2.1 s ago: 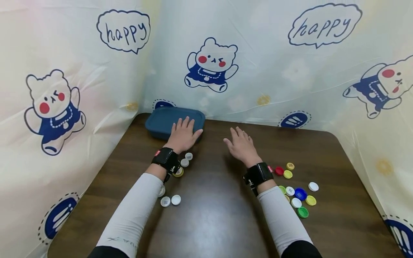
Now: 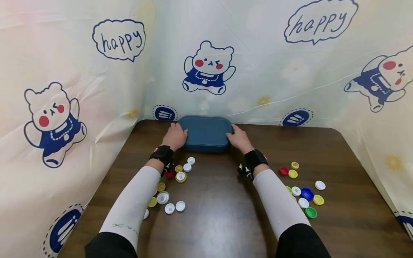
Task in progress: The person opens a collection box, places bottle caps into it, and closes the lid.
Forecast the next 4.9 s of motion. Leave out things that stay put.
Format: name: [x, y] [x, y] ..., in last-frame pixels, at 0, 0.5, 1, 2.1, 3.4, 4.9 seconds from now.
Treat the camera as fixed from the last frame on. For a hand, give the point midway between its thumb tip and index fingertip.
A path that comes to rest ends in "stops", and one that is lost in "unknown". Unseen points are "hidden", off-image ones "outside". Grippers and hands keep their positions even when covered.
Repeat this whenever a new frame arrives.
dark blue plastic box: [205, 137] [225, 145] [231, 157] [235, 185] stops
dark blue box lid: [205, 131] [225, 140] [231, 152] [236, 181] [236, 183] [259, 171]
left hand: [176, 129] [194, 140] [196, 153] [196, 180] [195, 181] [215, 165]
right hand: [224, 128] [247, 135] [255, 149] [264, 179] [264, 180] [276, 177]

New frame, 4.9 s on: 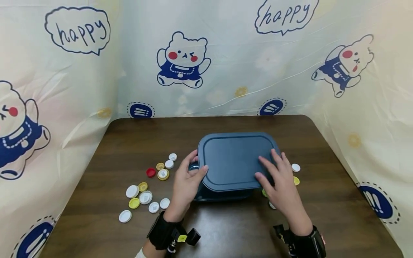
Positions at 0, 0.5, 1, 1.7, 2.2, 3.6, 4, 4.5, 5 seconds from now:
dark blue box lid: [238, 161] [244, 163] [282, 127] [295, 127] [290, 127] [276, 128] stops
gold bottle cap: [272, 152] [272, 152] [272, 152] [272, 152] [272, 152] [272, 152] [270, 149] [266, 145] [263, 140]
left hand: [195, 159] [197, 157] [179, 165] [178, 170] stops
right hand: [254, 165] [260, 172] [294, 145] [301, 130] [291, 130] [265, 147] [261, 150] [264, 151] [255, 145]

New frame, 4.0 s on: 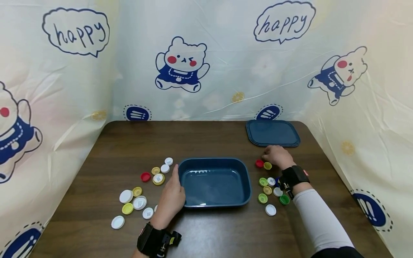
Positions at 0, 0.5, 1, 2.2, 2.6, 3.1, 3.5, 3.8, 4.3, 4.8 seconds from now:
gold bottle cap: [267, 155] [264, 150] [260, 146] [228, 171] [230, 174] [231, 177] stops
right hand: [258, 155] [261, 156] [252, 151] [222, 175] [222, 176] [220, 172] [241, 156] [249, 156] [248, 163] [250, 164]

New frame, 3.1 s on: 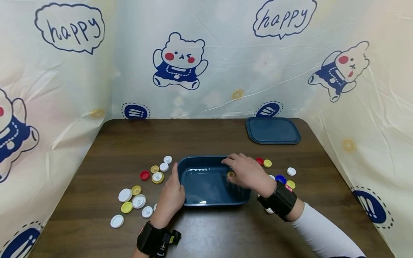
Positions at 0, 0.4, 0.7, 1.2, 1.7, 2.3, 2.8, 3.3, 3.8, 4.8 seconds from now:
red bottle cap: [259, 161] [259, 161] [258, 161] [258, 161] [257, 160] [258, 156] [257, 153] [244, 158] [232, 172] hidden
right hand: [219, 171] [240, 154] [248, 154] [248, 161] [249, 162] [251, 161] [249, 157] [235, 163] [224, 177] [222, 186]

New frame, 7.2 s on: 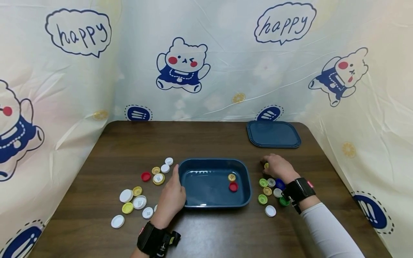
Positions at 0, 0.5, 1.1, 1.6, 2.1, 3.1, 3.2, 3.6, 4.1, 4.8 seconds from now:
yellow bottle cap: [267, 166] [267, 164] [254, 163] [244, 170] [238, 183] [234, 196] stops
right hand: [257, 167] [259, 166] [244, 166] [234, 175] [229, 187] [225, 198] [225, 198] [226, 183] [249, 165] [275, 166]

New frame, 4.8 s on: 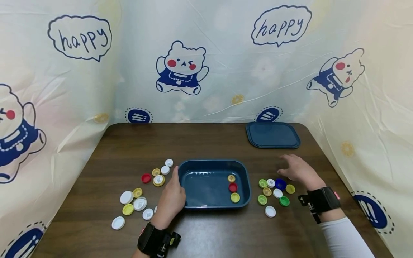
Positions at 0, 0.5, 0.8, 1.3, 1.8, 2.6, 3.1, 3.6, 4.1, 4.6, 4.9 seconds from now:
white bottle cap: hidden [290, 174] [290, 174] [290, 172] [279, 166] [242, 160] [224, 168] [221, 174] [222, 182] stops
right hand: [274, 166] [281, 172] [281, 174] [284, 175] [272, 168] [235, 164] [217, 172] [214, 176] [214, 176] [216, 173] [234, 166]

